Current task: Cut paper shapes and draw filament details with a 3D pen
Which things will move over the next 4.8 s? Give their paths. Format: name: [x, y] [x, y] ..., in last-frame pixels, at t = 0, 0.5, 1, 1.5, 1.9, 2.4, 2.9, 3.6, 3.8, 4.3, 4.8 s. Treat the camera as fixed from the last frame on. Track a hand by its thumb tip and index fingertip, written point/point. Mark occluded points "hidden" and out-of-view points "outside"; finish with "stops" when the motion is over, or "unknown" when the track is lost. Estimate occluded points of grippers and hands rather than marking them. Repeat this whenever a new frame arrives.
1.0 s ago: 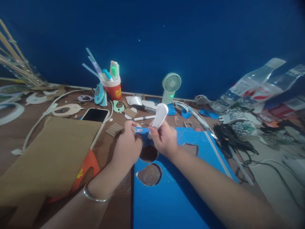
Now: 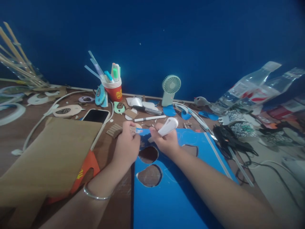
white craft knife: [164, 129] [162, 126] [159, 124] [157, 122] [156, 121] [157, 120] [166, 123] [183, 113] [183, 111] stops
blue foam board with cut-out holes: [177, 181] [177, 182] [178, 180] [177, 180] [177, 181] [177, 181] [177, 180] [176, 177] stops
left hand: [135, 136]/[136, 128] [135, 136]/[135, 128] [137, 134]/[135, 128] [136, 133]/[136, 127] [136, 134]/[136, 128] [136, 135]/[136, 128] [134, 134]/[135, 127] [142, 130]/[139, 126] [143, 131]/[136, 124] [144, 129]/[138, 125] [154, 140]/[149, 130]
right hand: [152, 129]/[163, 139] [150, 126]/[156, 137] [146, 126]/[152, 135] [144, 125]/[148, 134] [144, 123]/[145, 133] [145, 121]/[149, 132] [154, 120]/[156, 132] [183, 104]/[179, 113] [183, 102]/[180, 111] stops

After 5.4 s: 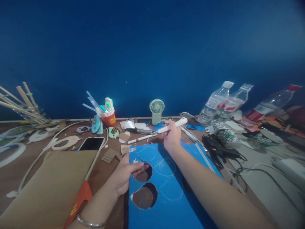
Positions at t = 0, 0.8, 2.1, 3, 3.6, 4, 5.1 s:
white craft knife: [171, 127] [171, 127] [168, 128] [166, 131] [230, 100] [218, 176] [182, 160]
blue foam board with cut-out holes: [169, 194] [170, 195] [169, 197] [170, 199] [161, 195] [169, 192] [169, 192]
bulb-shaped foam cutout: [147, 153] [147, 153] [148, 155] [142, 198] outside outside [148, 158]
left hand: [146, 163]/[143, 153] [139, 153]/[140, 149] [137, 150]/[143, 155] [142, 156]/[140, 150] [135, 150]/[128, 141] outside/[134, 228] [151, 151]/[150, 147]
right hand: [169, 119]/[169, 126] [169, 120]/[168, 126] [165, 121]/[163, 128] [164, 123]/[160, 131] [228, 85]/[213, 102] [204, 177]/[206, 172] [184, 166]/[179, 165]

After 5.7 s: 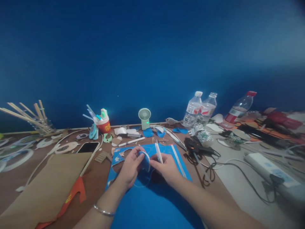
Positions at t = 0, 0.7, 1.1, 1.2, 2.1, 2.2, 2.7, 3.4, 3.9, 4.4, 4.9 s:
white craft knife: [159, 153] [162, 152] [159, 153] [159, 154] [157, 153] [159, 151] [156, 155] [162, 149] [166, 147] [170, 146] [160, 153]
bulb-shaped foam cutout: [145, 161] [146, 164] [145, 162] [146, 162] [147, 163] [148, 162] [148, 158] [150, 161] [150, 159] [141, 153] [146, 154]
thin blue-and-white backing paper: hidden hidden hidden hidden hidden hidden hidden [154, 156] [158, 152] [159, 145] [159, 145]
left hand: [145, 153]/[144, 152] [147, 155]/[147, 153] [146, 153]/[145, 151] [147, 154]/[146, 152] [148, 155]/[148, 154] [149, 155]/[147, 150] [152, 160]/[150, 150] [153, 162]/[151, 150] [151, 161]/[149, 150] [140, 154]/[139, 142] [150, 157]/[144, 146]
right hand: [149, 161]/[150, 162] [156, 157]/[155, 160] [151, 160]/[151, 162] [151, 160]/[152, 163] [151, 157]/[154, 162] [152, 157]/[156, 161] [153, 162]/[153, 163] [158, 156]/[158, 158] [161, 152]/[163, 155] [162, 145]/[163, 148] [150, 159]/[154, 161]

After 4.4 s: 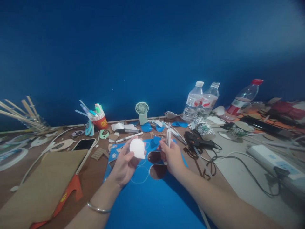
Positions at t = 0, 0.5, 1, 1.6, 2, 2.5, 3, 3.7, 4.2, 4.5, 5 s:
white craft knife: [168, 141] [158, 148] [159, 149] [160, 150] [159, 149] [163, 143] [161, 148] [163, 144] [164, 145] [175, 142] [158, 142]
bulb-shaped foam cutout: [137, 149] [143, 150] [140, 149] [145, 150] [146, 152] [148, 157] [147, 153] [140, 151] [137, 151] [129, 146] [134, 146]
thin blue-and-white backing paper: hidden hidden hidden hidden hidden hidden hidden [149, 150] [149, 150] [160, 139] [158, 129]
left hand: [136, 150]/[135, 138] [146, 154]/[141, 142] [142, 151]/[136, 142] [146, 152]/[141, 143] [150, 158]/[146, 143] [152, 165]/[149, 147] [151, 159]/[147, 143] [142, 153]/[143, 141] [140, 149]/[141, 147] [132, 144]/[132, 142] [139, 148]/[135, 144]
right hand: [160, 140]/[161, 143] [147, 156]/[152, 157] [150, 156]/[149, 157] [153, 156]/[152, 158] [153, 157]/[154, 158] [155, 150]/[158, 151] [149, 154]/[152, 157] [154, 147]/[157, 151] [155, 148]/[157, 151] [166, 140]/[167, 143] [157, 146]/[155, 145]

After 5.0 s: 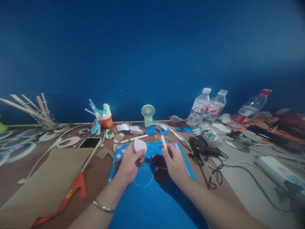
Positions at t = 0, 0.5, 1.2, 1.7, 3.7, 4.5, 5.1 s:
white craft knife: [164, 144] [150, 162] [149, 164] [150, 164] [152, 162] stops
bulb-shaped foam cutout: [140, 147] [137, 155] [138, 156] [138, 156] hidden [140, 161] [140, 162]
left hand: [145, 149]/[141, 145] [139, 144]/[139, 157] [140, 144]/[141, 158] [140, 144]/[138, 155] unknown
right hand: [163, 148]/[161, 148] [153, 168]/[150, 163] [152, 168]/[150, 164] [153, 168]/[151, 165] [156, 165]/[153, 163] stops

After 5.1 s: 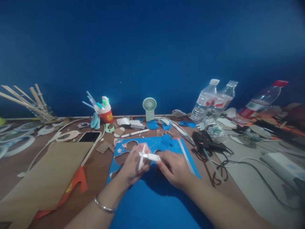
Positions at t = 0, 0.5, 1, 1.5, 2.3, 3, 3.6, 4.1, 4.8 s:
white craft knife: [155, 158] [156, 156] [156, 155] [156, 154] [157, 152] [169, 145] [171, 144] [168, 153] [155, 156]
bulb-shaped foam cutout: [142, 158] [143, 159] [143, 160] [142, 160] [141, 159] [151, 158] [151, 156] [146, 146] [143, 148]
left hand: [144, 142]/[145, 156] [146, 144]/[146, 156] [147, 145]/[145, 155] [147, 144]/[145, 155] [145, 143]/[145, 155] [153, 149]/[153, 149] [156, 154]/[154, 147] [147, 143]/[145, 141] [145, 146]/[146, 138]
right hand: [158, 161]/[156, 159] [159, 160]/[156, 157] [159, 159]/[156, 155] [160, 159]/[157, 153] [160, 156]/[158, 153] [158, 153]/[158, 146] [161, 146]/[161, 149] [158, 155]/[156, 154] [156, 160]/[155, 154]

